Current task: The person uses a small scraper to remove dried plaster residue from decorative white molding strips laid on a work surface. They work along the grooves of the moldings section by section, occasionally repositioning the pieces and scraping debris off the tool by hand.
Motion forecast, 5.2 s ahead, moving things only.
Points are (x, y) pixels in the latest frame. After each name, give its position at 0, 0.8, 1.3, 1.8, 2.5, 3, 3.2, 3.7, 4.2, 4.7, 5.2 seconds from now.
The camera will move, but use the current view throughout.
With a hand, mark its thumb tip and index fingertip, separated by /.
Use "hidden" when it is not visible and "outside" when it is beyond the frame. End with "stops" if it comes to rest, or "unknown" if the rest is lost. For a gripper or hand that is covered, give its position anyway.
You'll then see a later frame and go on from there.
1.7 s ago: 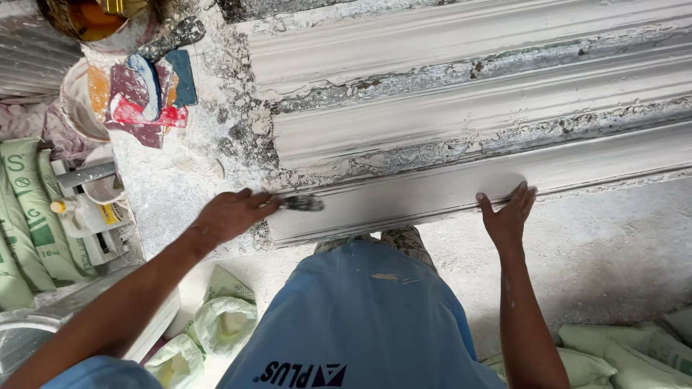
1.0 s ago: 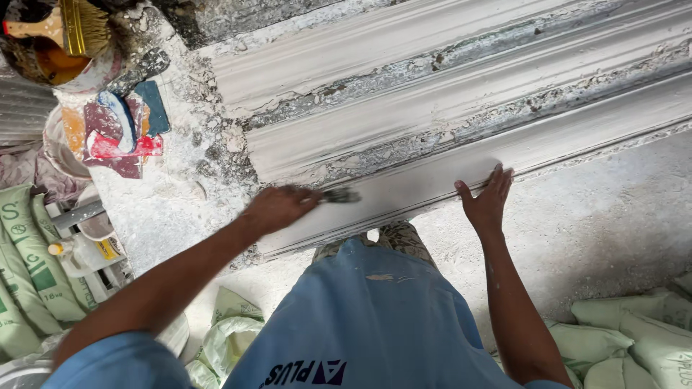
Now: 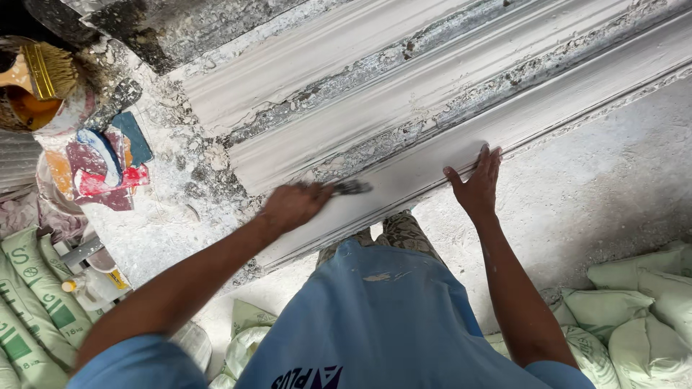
small metal scraper with purple handle: (338, 188) (358, 177) (410, 156) (465, 131) (567, 80) (578, 69) (566, 72) (567, 68) (587, 54) (643, 28) (681, 9)
left hand: (318, 199)/(332, 182) (340, 186)/(352, 171) (389, 168)/(399, 154) (445, 142)/(452, 128) (539, 93)/(546, 82) (556, 76)/(566, 63) (540, 82)/(546, 69) (537, 80)/(567, 53) (560, 64)/(581, 42) (620, 39)/(636, 19) (658, 16)/(672, 3)
right hand: (442, 172)/(489, 145) (442, 171)/(487, 145) (442, 172)/(486, 147) (506, 170)/(528, 142) (559, 121)/(601, 95) (571, 117)/(600, 98) (576, 116)/(598, 96) (673, 59)/outside (667, 52)/outside (675, 45)/outside (686, 51)/outside

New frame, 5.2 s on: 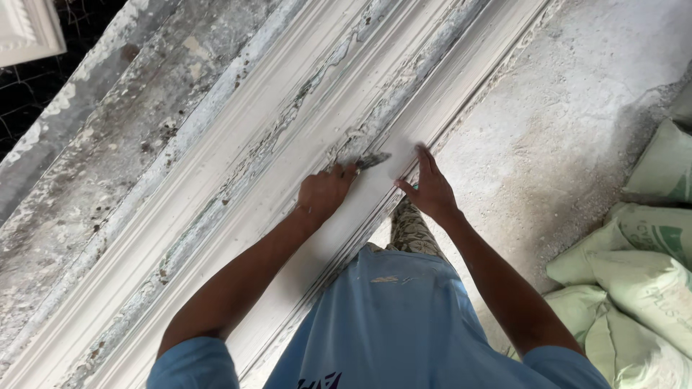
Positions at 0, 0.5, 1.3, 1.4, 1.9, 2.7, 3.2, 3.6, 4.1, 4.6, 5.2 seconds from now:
small metal scraper with purple handle: (361, 164) (426, 85) (494, 5) outside outside outside outside outside outside outside outside
left hand: (344, 180)/(352, 161) (406, 109)/(411, 90) (479, 28)/(480, 11) (490, 13)/outside outside outside outside outside outside outside outside
right hand: (396, 182)/(420, 145) (508, 87)/(506, 91) (532, 18)/outside (535, 13)/outside outside outside outside outside outside outside outside

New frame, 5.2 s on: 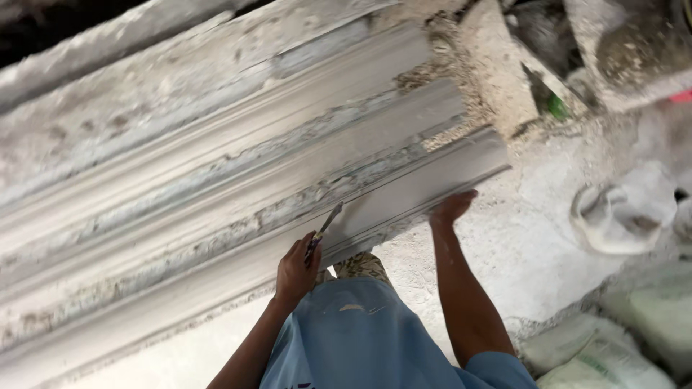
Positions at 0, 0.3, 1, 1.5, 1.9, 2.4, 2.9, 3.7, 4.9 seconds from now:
small metal scraper with purple handle: (322, 229) (263, 266) outside outside outside outside outside outside outside
left hand: (322, 245)/(317, 230) (264, 284)/(256, 268) outside outside outside outside outside outside outside
right hand: (485, 179)/(477, 177) (433, 229)/(437, 228) outside/(159, 386) outside outside outside outside outside outside

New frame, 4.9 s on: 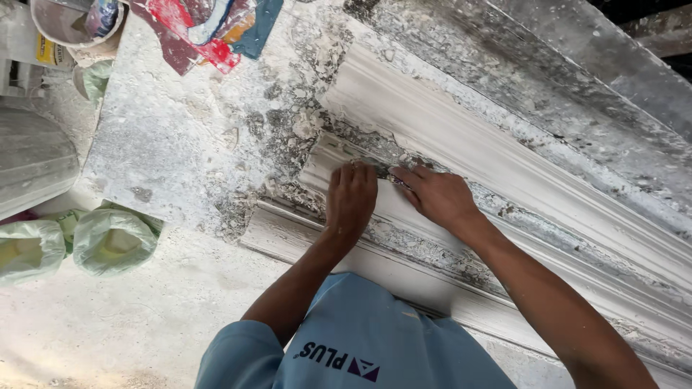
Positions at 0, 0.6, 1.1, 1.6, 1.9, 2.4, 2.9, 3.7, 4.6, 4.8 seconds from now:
small metal scraper with purple handle: (387, 173) (352, 154) (387, 179) (368, 218) (242, 198) (94, 139) (138, 154) (143, 165) (58, 156) (60, 143)
left hand: (350, 175)/(351, 160) (335, 168)/(334, 150) (383, 194)/(385, 204) (369, 229)/(380, 229) (263, 221)/(258, 207) (117, 147)/(74, 132) (163, 175)/(152, 153) (149, 186)/(128, 163) (73, 168)/(81, 163) (67, 151)/(74, 145)
right hand: (393, 186)/(387, 167) (368, 169)/(362, 151) (396, 204)/(393, 202) (404, 241)/(387, 251) (364, 255)/(353, 264) (261, 235)/(261, 239) (250, 223)/(249, 223) (246, 225)/(247, 226) (251, 233)/(251, 231) (250, 232)/(251, 231)

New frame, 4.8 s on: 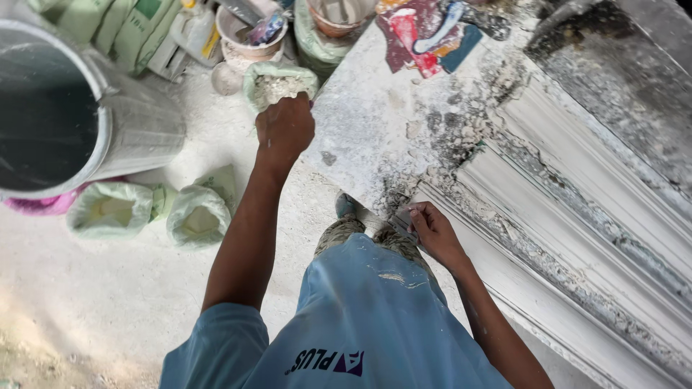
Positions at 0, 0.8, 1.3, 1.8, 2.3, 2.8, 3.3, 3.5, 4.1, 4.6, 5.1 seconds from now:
small metal scraper with purple handle: (296, 106) (520, 165) (552, 192) (542, 194) (536, 192) (550, 196) (545, 197) (556, 208) (611, 255) (617, 257) (645, 279)
left hand: (302, 113)/(301, 110) (501, 182)/(498, 160) (538, 195)/(521, 199) (526, 194)/(538, 187) (512, 174)/(531, 178) (530, 173)/(550, 183) (528, 178)/(544, 189) (540, 195)/(551, 199) (600, 249)/(602, 245) (610, 245)/(614, 246) (632, 266)/(651, 270)
right hand: (414, 211)/(405, 213) (477, 269)/(467, 267) (541, 289)/(532, 286) (592, 312)/(612, 309) (588, 316)/(607, 310) (584, 317)/(601, 309) (581, 318)/(601, 309) (580, 317)/(599, 309) (580, 317)/(600, 308) (581, 309)/(601, 304) (683, 387)/outside

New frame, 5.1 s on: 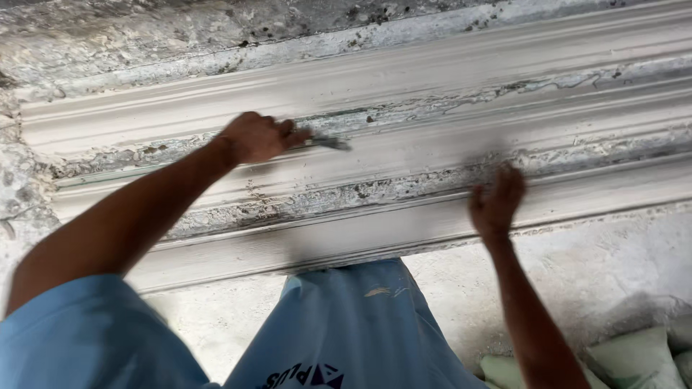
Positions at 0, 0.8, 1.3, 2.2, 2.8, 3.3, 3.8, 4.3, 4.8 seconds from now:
small metal scraper with purple handle: (316, 139) (443, 120) (501, 111) (581, 97) outside (690, 82) outside outside outside
left hand: (288, 144)/(311, 128) (428, 122)/(433, 116) (481, 113)/(490, 104) (572, 98)/(547, 94) (677, 81)/(686, 71) (671, 93)/(685, 80) outside outside outside
right hand: (478, 181)/(498, 161) (500, 174)/(521, 153) (493, 177)/(514, 153) (664, 147)/(685, 126) (648, 157)/(672, 133) outside outside outside outside

